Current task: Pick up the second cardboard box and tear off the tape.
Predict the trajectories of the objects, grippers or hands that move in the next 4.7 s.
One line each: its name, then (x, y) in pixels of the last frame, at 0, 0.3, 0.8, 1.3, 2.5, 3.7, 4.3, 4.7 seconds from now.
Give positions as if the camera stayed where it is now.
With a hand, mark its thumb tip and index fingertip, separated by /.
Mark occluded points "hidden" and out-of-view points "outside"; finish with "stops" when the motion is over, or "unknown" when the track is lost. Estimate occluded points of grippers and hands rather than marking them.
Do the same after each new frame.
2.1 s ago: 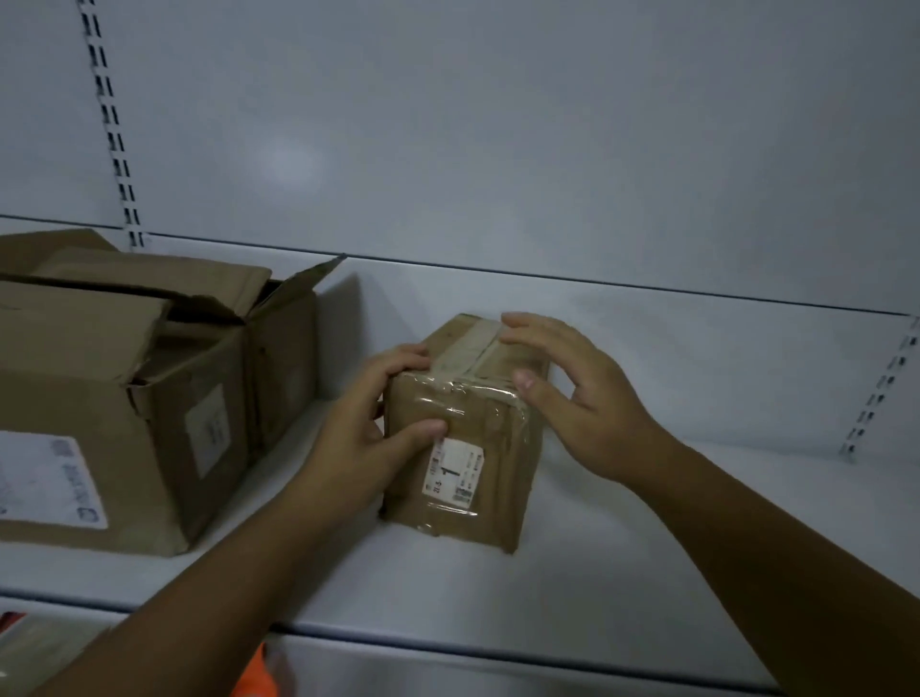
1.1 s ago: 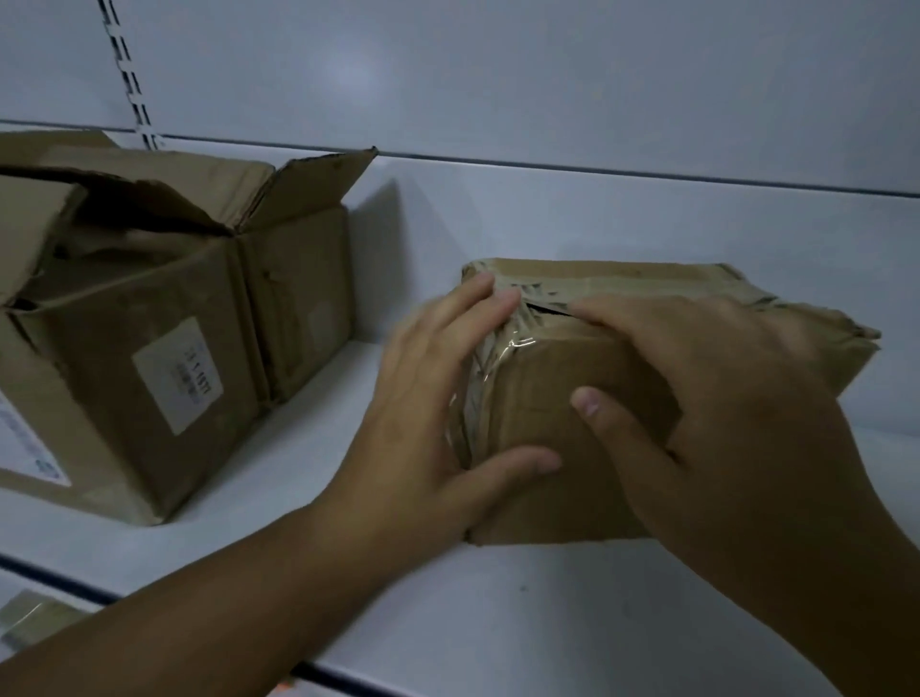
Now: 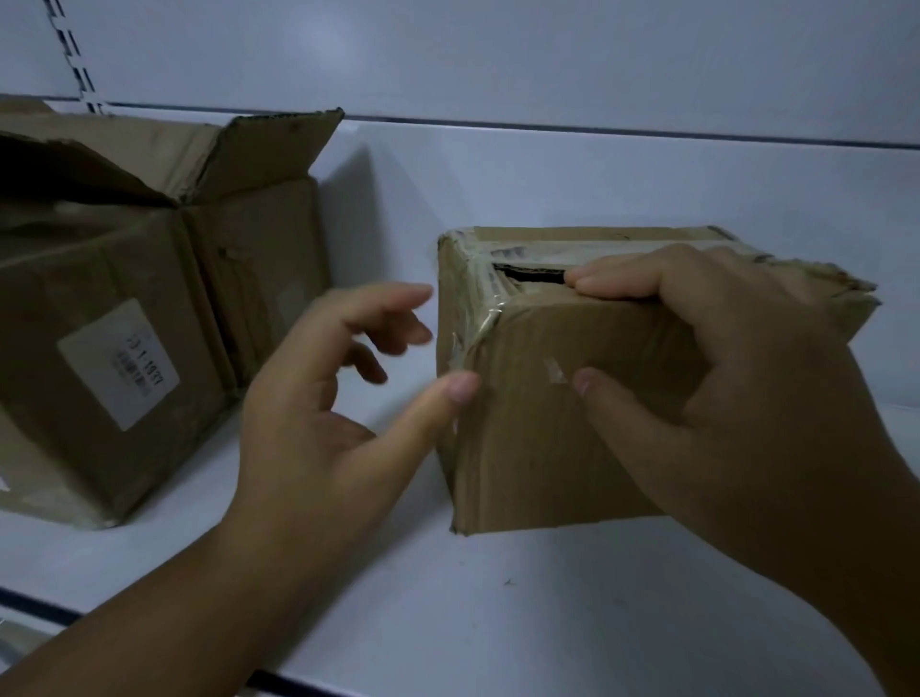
small brown cardboard box: (611, 377) (638, 380) (667, 378) (653, 377) (622, 401) (592, 338) (639, 378) (625, 409)
strip of clear packing tape: (484, 269) (484, 269) (492, 260) (466, 284) (565, 297) (565, 297) outside (849, 243)
left hand: (465, 357)/(450, 290) (618, 429)/(509, 405) (543, 366)/(514, 386) (445, 239)/(372, 259) (391, 121)/(488, 159) (684, 306)/(683, 284) (655, 212)/(629, 297) (560, 272)/(515, 305)
right hand: (549, 364)/(562, 293) (640, 350)/(588, 278) (623, 359)/(583, 289) (622, 336)/(610, 313) (687, 415)/(656, 348) (674, 361)/(680, 479) outside (919, 38)/outside

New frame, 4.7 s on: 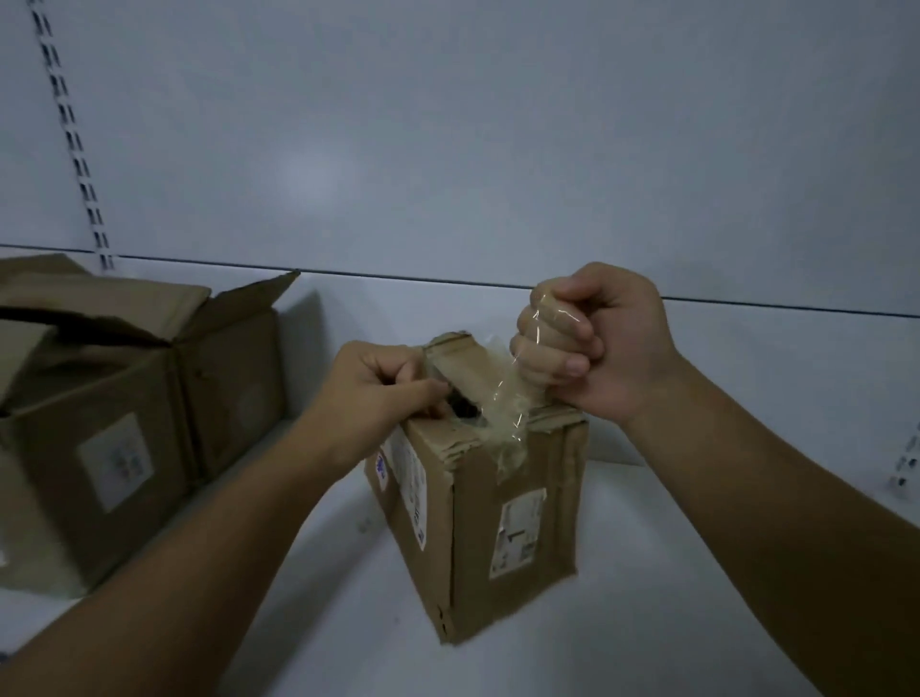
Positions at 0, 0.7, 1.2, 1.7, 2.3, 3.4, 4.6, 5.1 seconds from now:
small brown cardboard box: (474, 481) (476, 459) (475, 455) (446, 467) (444, 468) (459, 463) (483, 460) (423, 467)
strip of clear packing tape: (517, 391) (492, 381) (498, 373) (463, 385) (450, 380) (427, 342) (503, 317) (615, 228)
left hand: (435, 387)/(395, 413) (457, 466)/(458, 390) (454, 465)/(457, 348) (421, 473)/(438, 349) (446, 436)/(464, 397) (421, 321)/(426, 334) (446, 418)/(448, 400) (329, 370)/(367, 378)
right hand: (548, 296)/(581, 334) (557, 290)/(583, 331) (570, 272)/(607, 308) (533, 276)/(550, 346) (500, 413)/(439, 413) (522, 283)/(448, 346) (508, 282)/(498, 317) (675, 167)/(598, 169)

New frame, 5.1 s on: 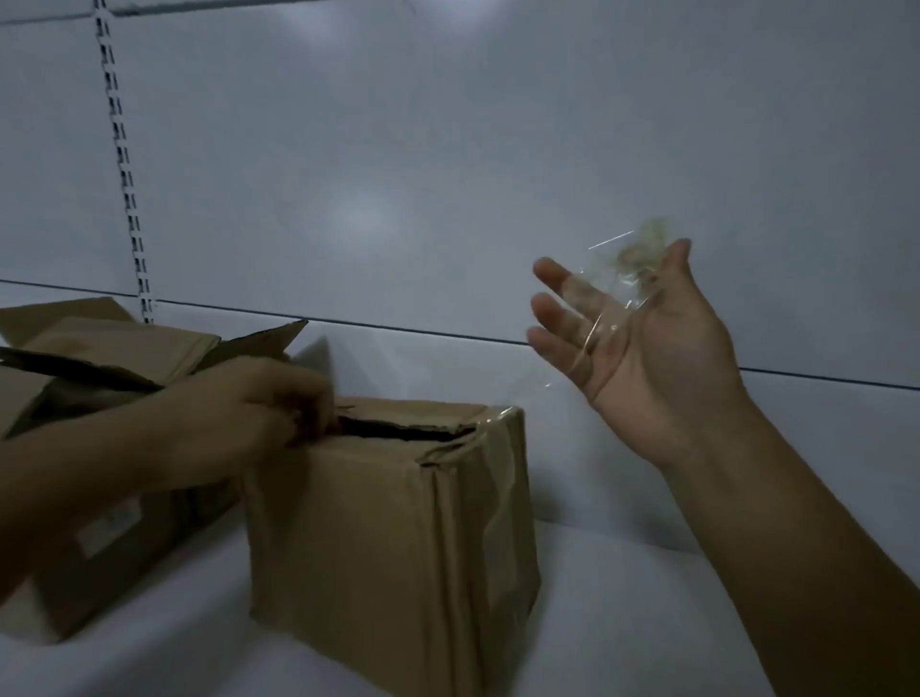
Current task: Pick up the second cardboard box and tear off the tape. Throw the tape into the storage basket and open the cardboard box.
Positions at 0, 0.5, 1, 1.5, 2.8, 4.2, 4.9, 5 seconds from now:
small brown cardboard box: (395, 539) (431, 585) (443, 581) (466, 489) hidden (445, 613) (406, 581) (442, 622)
strip of clear packing tape: (611, 295) (554, 348) (715, 270) (890, 198) outside hidden hidden hidden
left hand: (308, 429)/(347, 439) (539, 440)/(528, 451) (552, 425)/(540, 431) (654, 348)/(686, 332) outside (423, 463)/(435, 449) outside/(374, 693) outside
right hand: (671, 235)/(586, 237) (554, 276)/(529, 307) (760, 200)/(699, 228) outside outside (529, 465)/(506, 387) (504, 319)/(540, 377) (539, 341)/(576, 425)

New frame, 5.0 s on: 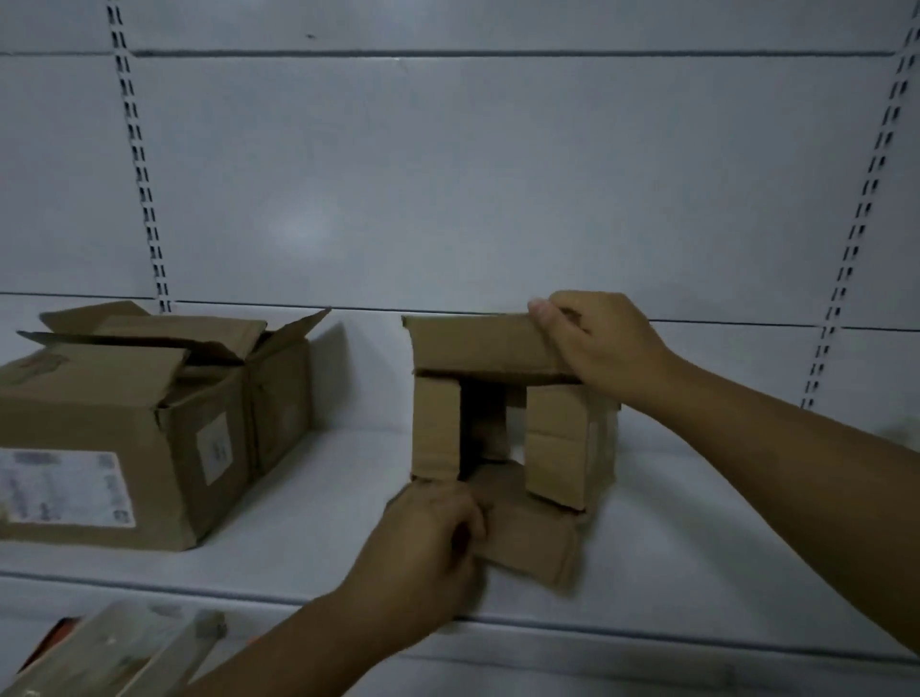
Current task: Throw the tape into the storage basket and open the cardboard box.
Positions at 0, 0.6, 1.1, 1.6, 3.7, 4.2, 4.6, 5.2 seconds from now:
small brown cardboard box: (503, 438) (528, 481) (502, 476) (479, 500) (535, 512) (530, 536) (548, 521) outside
left hand: (466, 551)/(491, 528) (441, 410)/(424, 368) (361, 502)/(385, 467) (418, 439)/(395, 431) (451, 428)/(454, 416) (482, 517)/(500, 483) (476, 490)/(460, 417) outside
right hand: (533, 297)/(556, 343) (497, 388)/(531, 425) (526, 431)/(528, 401) (505, 482)/(519, 445) (586, 446)/(563, 458) (585, 483)/(643, 477) (634, 456)/(641, 457) unknown

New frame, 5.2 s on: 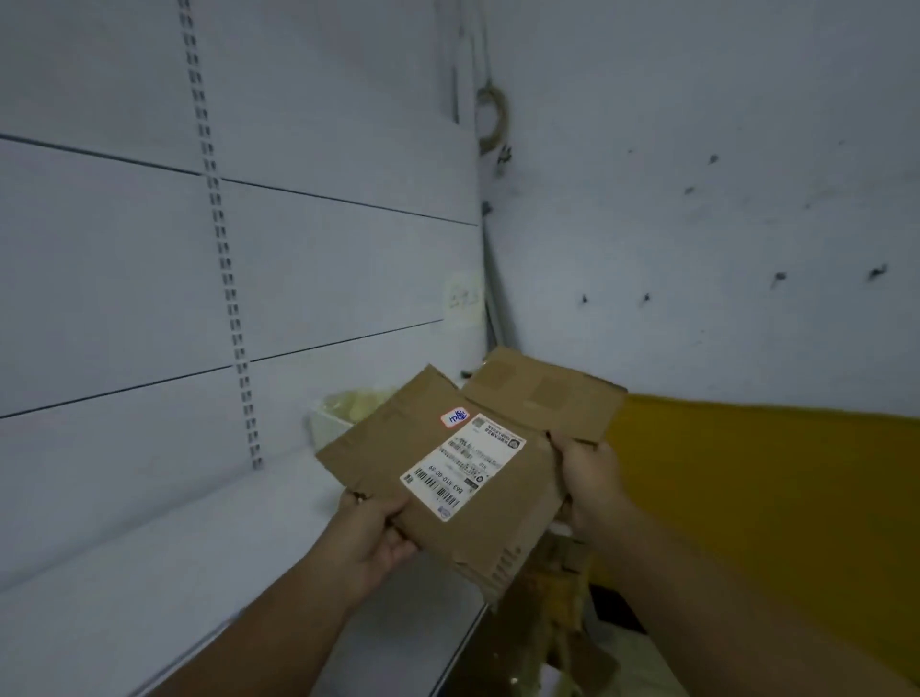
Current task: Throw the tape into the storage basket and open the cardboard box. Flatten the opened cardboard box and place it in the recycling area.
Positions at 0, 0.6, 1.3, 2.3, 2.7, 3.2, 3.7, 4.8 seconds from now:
small brown cardboard box: (474, 460) (595, 456) (629, 406) (510, 370) (505, 374) (496, 394) (490, 398) hidden
left hand: (412, 498)/(403, 471) (533, 444)/(525, 430) (576, 391)/(578, 389) (468, 357)/(446, 352) (490, 374)/(473, 368) (491, 384)/(477, 379) (487, 383)/(470, 380) (360, 573)/(273, 607)
right hand: (548, 426)/(556, 425) (686, 435)/(680, 447) (684, 369)/(675, 379) (534, 363)/(531, 369) (528, 371)/(530, 379) (491, 374)/(476, 364) (487, 380)/(472, 373) (428, 544)/(360, 533)

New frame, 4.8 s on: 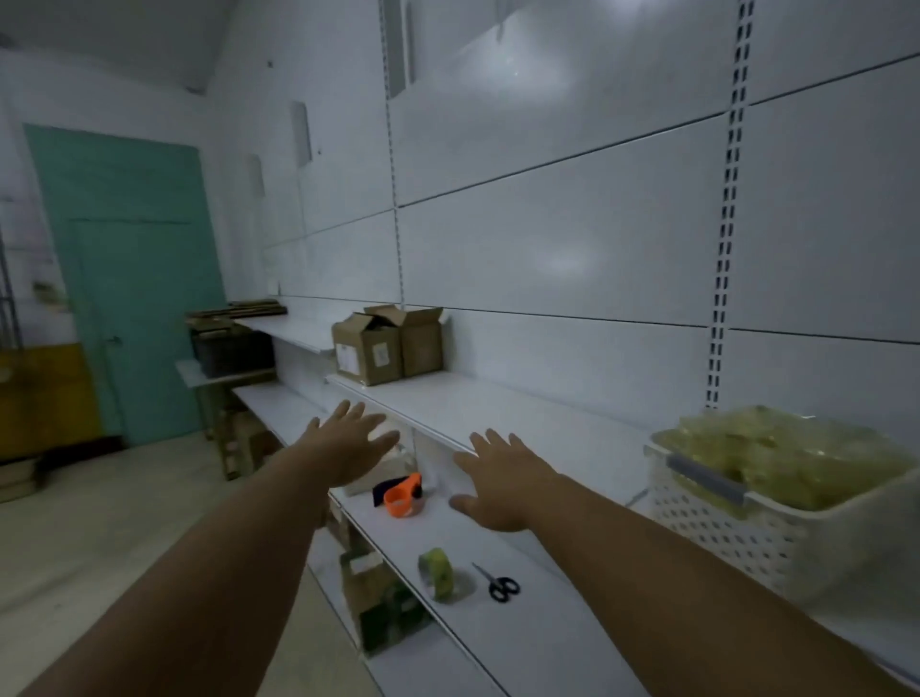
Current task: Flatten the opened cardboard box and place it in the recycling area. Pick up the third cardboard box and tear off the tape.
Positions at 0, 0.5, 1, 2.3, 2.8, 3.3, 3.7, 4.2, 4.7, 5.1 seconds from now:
larger cardboard box with white labels: (365, 349) (365, 349) (365, 349) (359, 352) (471, 342) (488, 362) (498, 390) (503, 386) (489, 379) (477, 375)
left hand: (395, 432)/(385, 408) (314, 392)/(311, 378) (306, 377)/(305, 365) (328, 316)/(327, 329) (349, 297)/(366, 297) (459, 299)/(465, 308) (489, 330)/(495, 337) (477, 332)/(481, 325) (450, 351)/(461, 340) (465, 354)/(473, 350)
right hand: (447, 491)/(451, 442) (362, 429)/(362, 402) (343, 396)/(349, 376) (370, 333)/(381, 336) (473, 326)/(454, 327) (488, 391)/(485, 413) (496, 342)/(486, 343) (521, 349)/(507, 345) (513, 345)/(504, 341) (445, 351)/(454, 344)

